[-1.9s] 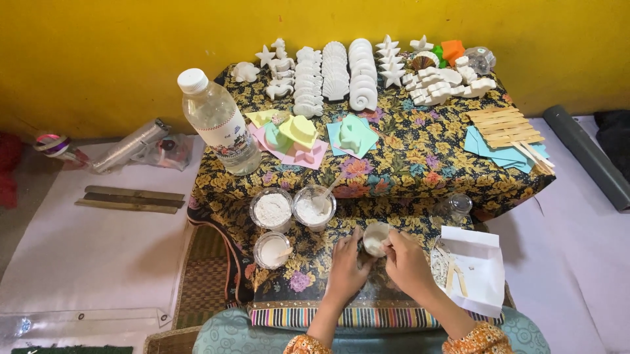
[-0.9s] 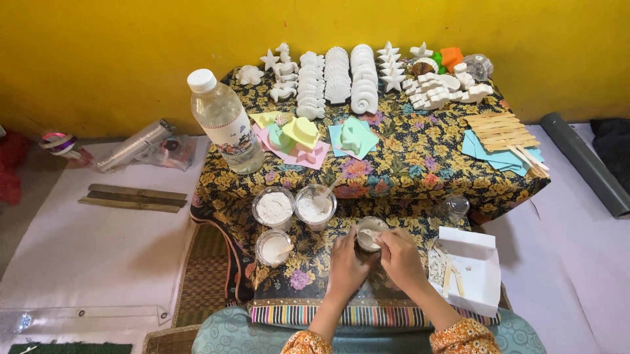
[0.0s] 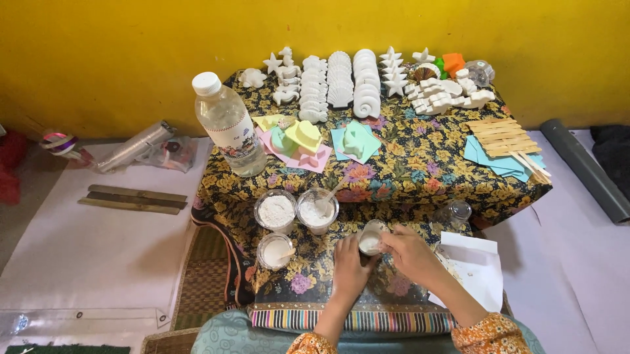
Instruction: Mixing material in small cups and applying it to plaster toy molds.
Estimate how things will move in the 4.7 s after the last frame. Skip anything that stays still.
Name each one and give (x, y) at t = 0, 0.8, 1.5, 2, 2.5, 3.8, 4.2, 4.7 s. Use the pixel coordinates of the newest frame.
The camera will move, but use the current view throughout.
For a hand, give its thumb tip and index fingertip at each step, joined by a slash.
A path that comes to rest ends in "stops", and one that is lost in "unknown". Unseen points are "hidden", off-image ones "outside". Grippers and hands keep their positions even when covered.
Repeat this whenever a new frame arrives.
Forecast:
right hand: (392, 248)/(385, 245) (385, 241)/(390, 244) (392, 238)/(388, 238) (387, 240)/(380, 230) (386, 249)/(391, 251) (383, 240)/(387, 240) (384, 241)/(387, 237) (390, 244)/(382, 242)

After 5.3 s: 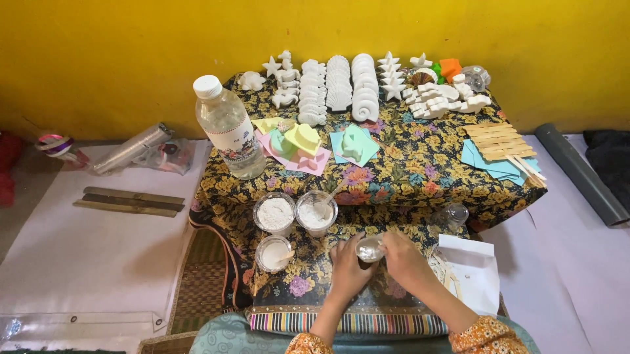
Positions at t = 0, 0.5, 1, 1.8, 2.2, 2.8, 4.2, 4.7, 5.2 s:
right hand: (386, 246)/(383, 247) (379, 245)/(383, 244) (386, 241)/(392, 244) (385, 238)/(387, 237) (392, 256)/(386, 256) (386, 244)/(387, 245) (389, 252)/(384, 251) (374, 226)/(383, 205) (303, 149)/(305, 129)

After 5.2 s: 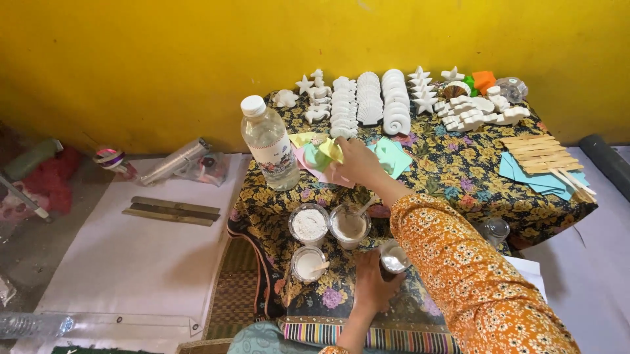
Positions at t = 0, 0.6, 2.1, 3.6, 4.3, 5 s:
small clear plastic mixing cup: (395, 259) (393, 257) (368, 267) (369, 267) (370, 267) (375, 266)
small stirring spoon: (409, 249) (409, 249) (409, 249) (409, 249) (372, 269) (376, 271)
yellow silicone shell mold: (332, 150) (444, 182) (421, 272) stops
left hand: (401, 275)/(392, 245) (400, 274)/(383, 246) (382, 280)/(368, 254) (379, 281)/(365, 253) (385, 285)/(368, 256) (384, 285)/(365, 249)
right hand: (336, 163)/(338, 143) (468, 177)/(467, 168) (384, 210)/(375, 213) (364, 209)/(359, 214) (378, 276)/(366, 270) (386, 281)/(374, 276)

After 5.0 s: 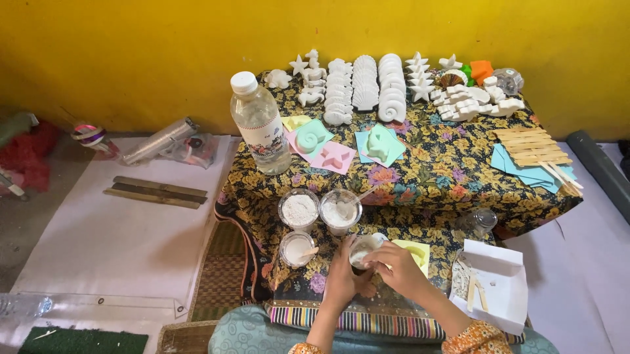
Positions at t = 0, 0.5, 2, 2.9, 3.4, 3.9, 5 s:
small clear plastic mixing cup: (363, 253) (363, 253) (379, 256) (385, 254) (387, 254) (385, 256) (381, 257)
small stirring spoon: (365, 258) (366, 253) (382, 252) (387, 247) (396, 245) (390, 263) (384, 263)
left hand: (373, 271)/(354, 235) (372, 274)/(353, 236) (388, 264)/(376, 233) (399, 261)/(381, 230) (400, 263)/(383, 231) (399, 272)/(389, 232) (398, 278)/(390, 233)
right hand: (375, 267)/(363, 262) (375, 259)/(369, 254) (397, 265)/(386, 260) (396, 258)/(392, 249) (409, 258)/(403, 247) (412, 277)/(397, 276) (409, 275)/(399, 279)

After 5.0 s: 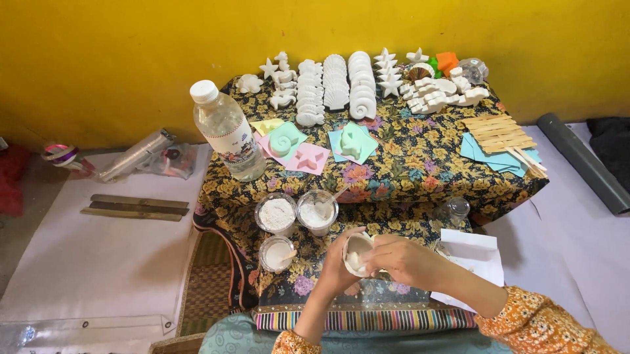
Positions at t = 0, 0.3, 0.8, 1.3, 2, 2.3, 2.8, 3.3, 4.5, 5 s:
small stirring spoon: (359, 259) (361, 252) (369, 242) (366, 250) (356, 257) (362, 249) (361, 253) (358, 255) (366, 257) (366, 255)
left hand: (376, 273)/(365, 229) (376, 266)/(365, 225) (370, 240)/(347, 221) (376, 241)/(340, 224) (368, 252)/(347, 223) (375, 254)/(353, 225) (368, 249)/(346, 221) (382, 259)/(354, 223) (385, 263)/(361, 224) (385, 263)/(362, 224)
right hand: (384, 269)/(373, 273) (384, 258)/(368, 259) (378, 249)/(377, 242) (374, 259)/(375, 252) (371, 274)/(361, 272) (380, 263)/(369, 257) (372, 275)/(364, 267) (376, 260)/(365, 264) (383, 264)/(373, 265) (381, 264)/(370, 265)

